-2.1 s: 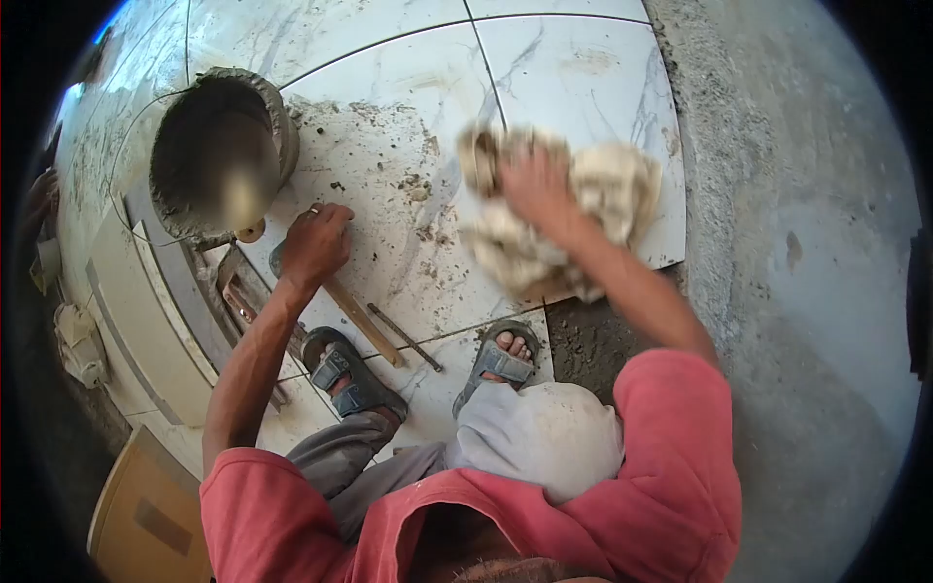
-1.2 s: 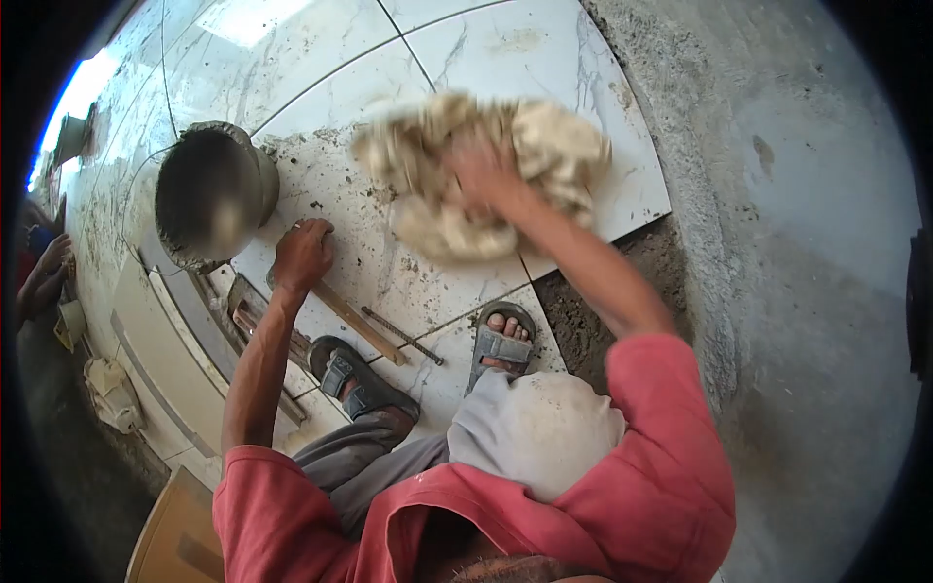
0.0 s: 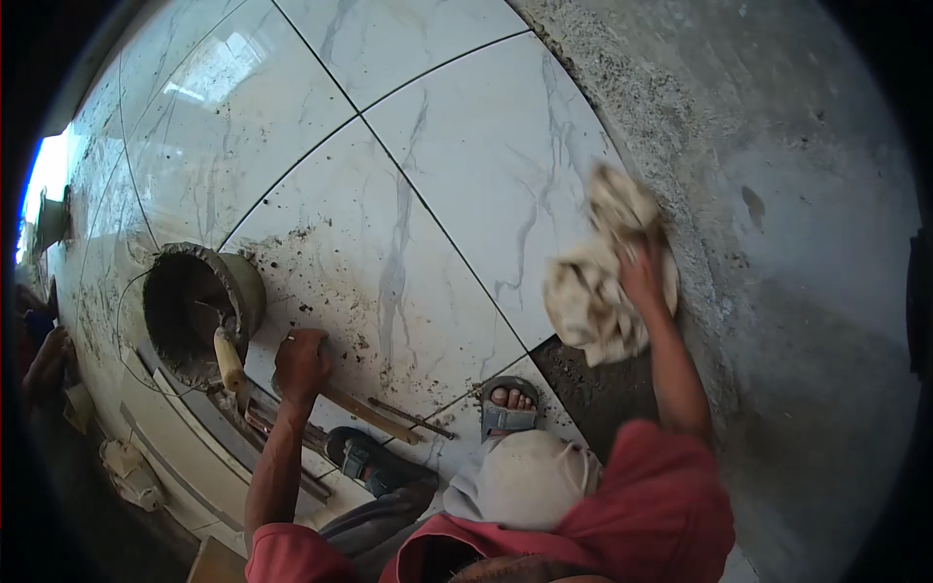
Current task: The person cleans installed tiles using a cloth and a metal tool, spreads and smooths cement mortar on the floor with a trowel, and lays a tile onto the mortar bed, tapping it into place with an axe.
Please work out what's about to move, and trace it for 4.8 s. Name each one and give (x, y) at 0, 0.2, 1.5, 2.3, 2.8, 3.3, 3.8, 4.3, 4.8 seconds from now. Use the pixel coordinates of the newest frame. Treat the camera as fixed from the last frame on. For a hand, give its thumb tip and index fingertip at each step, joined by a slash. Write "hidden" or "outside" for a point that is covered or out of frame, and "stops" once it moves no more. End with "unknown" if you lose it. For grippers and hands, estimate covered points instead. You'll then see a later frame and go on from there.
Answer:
beige cloth: (605, 277) (630, 340) (605, 258) (461, 189) (571, 182) (631, 339) (327, 282) (353, 253) (322, 293)
left hand: (320, 348)/(321, 336) (320, 348)/(322, 335) (323, 343)/(326, 333) (323, 347)/(326, 334) (323, 349)/(321, 337) (339, 367)/(342, 345) (353, 428)/(353, 412) (452, 286)/(449, 237) (374, 341)/(365, 303)
right hand: (620, 249)/(635, 229) (656, 311)/(668, 290) (609, 229)/(625, 215) (391, 182)/(393, 143) (552, 145)/(574, 129) (666, 301)/(662, 284) (384, 370)/(391, 363) (419, 442)/(411, 430) (421, 425)/(416, 413)

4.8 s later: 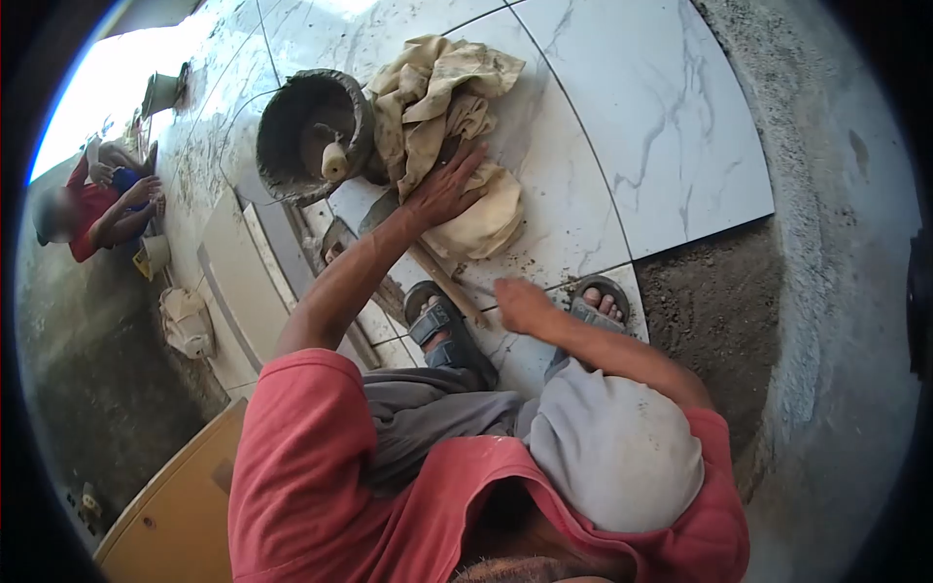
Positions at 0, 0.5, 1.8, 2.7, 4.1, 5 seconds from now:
beige cloth: (445, 138) (467, 148) (459, 164) stops
thin metal tool: (488, 309) (548, 246) (551, 40) (592, 137) (553, 59) (664, 305)
left hand: (485, 192)/(486, 153) (480, 247)/(488, 230) (486, 192)/(480, 136) stops
right hand: (503, 302)/(502, 289) (571, 258)/(565, 247) (581, 45)/(580, 46) (605, 155)/(602, 139) (570, 73)/(565, 64) (680, 320)/(673, 303)

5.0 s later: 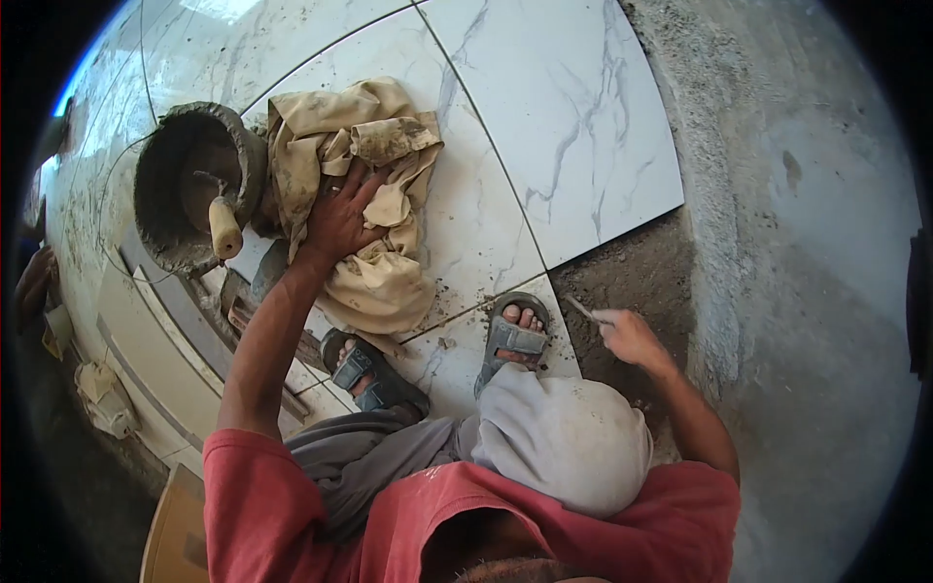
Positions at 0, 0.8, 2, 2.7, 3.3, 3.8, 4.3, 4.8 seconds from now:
beige cloth: (357, 197) (357, 197) (401, 142) (468, 241) (476, 243) (397, 78) (464, 38) (463, 128)
thin metal tool: (586, 312) (440, 17) (588, 273) (647, 193) (636, 193) (625, 235) (587, 217) (644, 248)
left hand: (390, 230)/(387, 170) (391, 226)/(384, 165) (460, 138)/(473, 122) (522, 255)/(532, 238) (535, 286)/(544, 270) (412, 10)/outside (508, 2)/outside (511, 129)/(513, 88)
right hand: (604, 325)/(594, 308) (468, 20)/(455, 17) (607, 296)/(600, 280) (666, 231)/(661, 209) (659, 235)/(652, 216) (639, 265)/(635, 251) (607, 249)/(600, 232) (652, 281)/(649, 265)

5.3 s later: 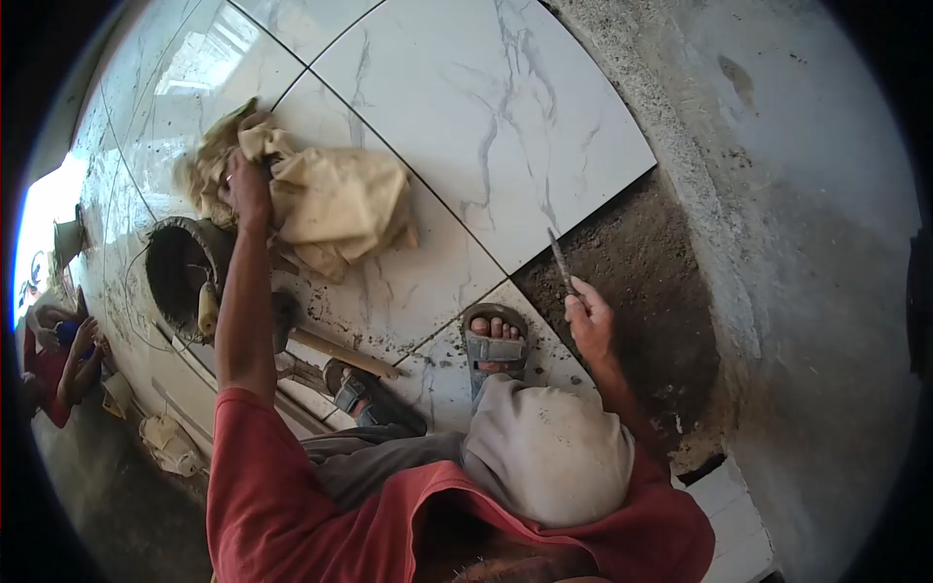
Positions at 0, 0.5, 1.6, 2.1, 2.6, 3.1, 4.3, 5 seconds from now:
thin metal tool: (561, 264) (480, 205) (414, 274) stops
left hand: (272, 163)/(259, 138) (442, 263)/(457, 228) (298, 324)/(305, 302) (370, 362)/(372, 341) (371, 357)/(374, 340) (373, 356)/(377, 341) (351, 419)/(344, 412) (438, 360)/(428, 347)
right hand: (572, 297)/(573, 279) (487, 238)/(492, 223) (545, 234)/(568, 203) (579, 397)/(589, 379) (524, 445)/(532, 431) (550, 475)/(550, 472) (445, 390)/(447, 338) (413, 378)/(425, 340)

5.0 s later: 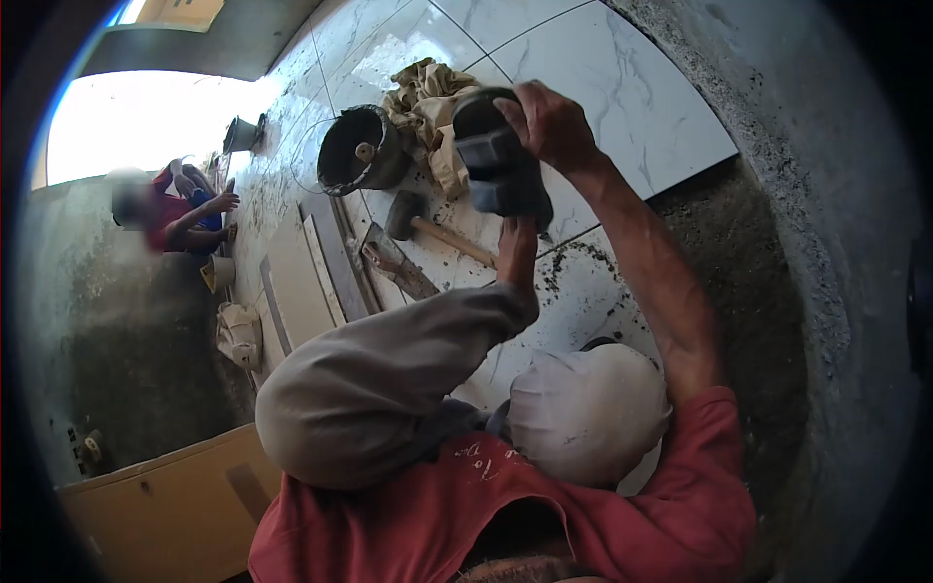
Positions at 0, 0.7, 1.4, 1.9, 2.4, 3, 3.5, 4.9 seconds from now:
pointed trowel with pale handle: (364, 152) (364, 152) (364, 152) (364, 152) (324, 151) (312, 184) (601, 198) (674, 410)
left hand: (523, 228)/(519, 213) (517, 213)/(517, 208) (369, 420)/(365, 420) (347, 207)/(335, 201) (313, 147)/(315, 142) (302, 202)/(302, 200) (490, 203)/(505, 184) (546, 231)/(592, 204)
right hand: (495, 115)/(511, 104) (482, 152)/(497, 140) (495, 260)/(498, 259) (562, 292)/(562, 292) (600, 324)/(599, 318) (536, 270)/(536, 264) (576, 227)/(545, 198) (656, 402)/(661, 404)

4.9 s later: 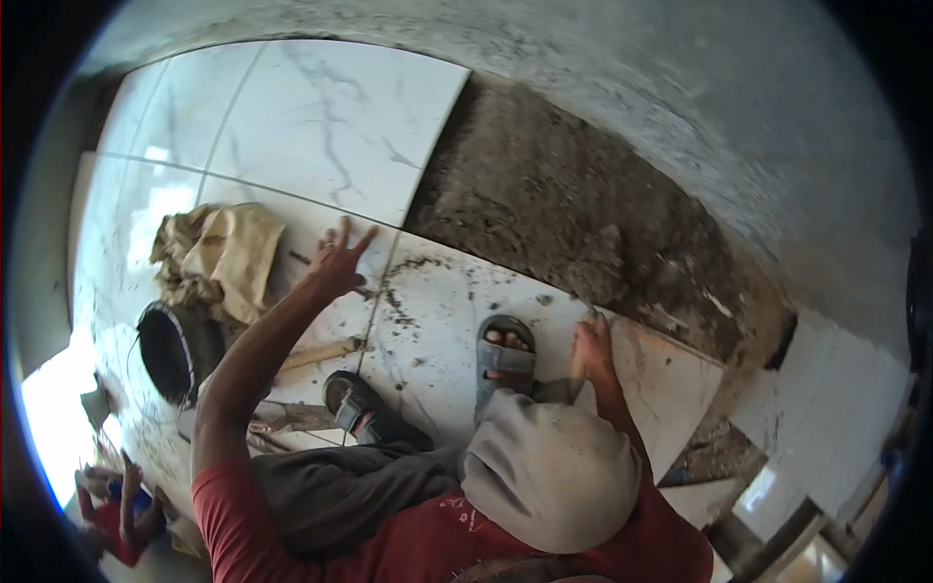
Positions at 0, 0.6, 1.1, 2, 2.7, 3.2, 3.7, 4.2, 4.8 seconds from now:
pointed trowel with pale handle: (593, 312) (588, 223) (571, 249) (583, 213) (646, 279) (615, 296) (549, 254) (578, 280) (620, 274)
right hand: (574, 322)/(579, 319) (574, 278)/(593, 263) (542, 283)/(565, 274) (557, 239)/(576, 234) (603, 293)/(620, 291) (575, 310)/(590, 313) (518, 297)/(539, 291) (557, 306)/(553, 312) (602, 289)/(597, 297)

